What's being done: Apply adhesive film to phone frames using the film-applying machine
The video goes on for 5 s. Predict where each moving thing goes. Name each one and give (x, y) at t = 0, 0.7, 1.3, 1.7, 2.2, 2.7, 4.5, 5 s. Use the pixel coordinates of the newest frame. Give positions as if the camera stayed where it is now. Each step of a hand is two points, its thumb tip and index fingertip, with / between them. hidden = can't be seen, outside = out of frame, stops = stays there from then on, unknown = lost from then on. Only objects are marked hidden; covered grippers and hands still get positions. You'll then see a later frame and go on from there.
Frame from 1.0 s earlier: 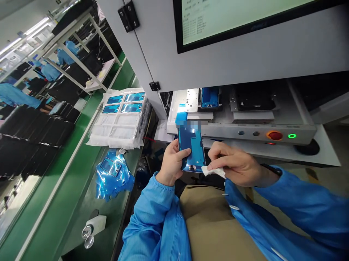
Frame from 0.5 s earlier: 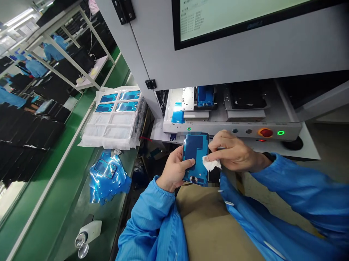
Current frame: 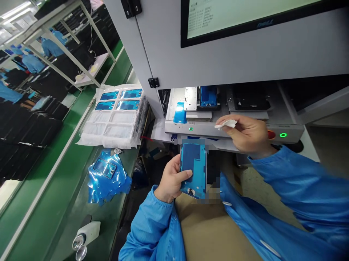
phone frame with blue film: (194, 168) (177, 161) (184, 167) (184, 173) (194, 185) (190, 181) hidden (253, 94)
small white wipe: (226, 124) (200, 183) (195, 162) (196, 166) (206, 156) (211, 147) (285, 177) (230, 169)
left hand: (196, 174)/(193, 159) (180, 163)/(179, 154) (186, 169)/(182, 157) (187, 176)/(181, 159) (192, 192)/(189, 168) (185, 185)/(185, 178) (244, 95)/(240, 90) (251, 118)/(251, 111)
right hand: (218, 126)/(217, 125) (198, 183)/(201, 186) (191, 167)/(202, 170) (189, 170)/(202, 171) (197, 161)/(200, 158) (210, 150)/(213, 149) (288, 179)/(284, 181) unknown

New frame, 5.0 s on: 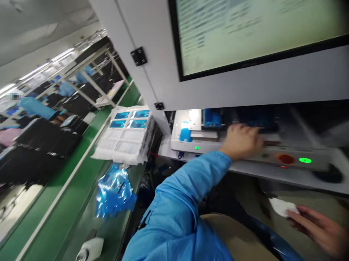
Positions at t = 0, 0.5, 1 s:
small white wipe: (241, 198) (202, 188) (168, 183)
left hand: (259, 142)/(258, 135) (203, 194)/(201, 190) (172, 192)/(165, 183)

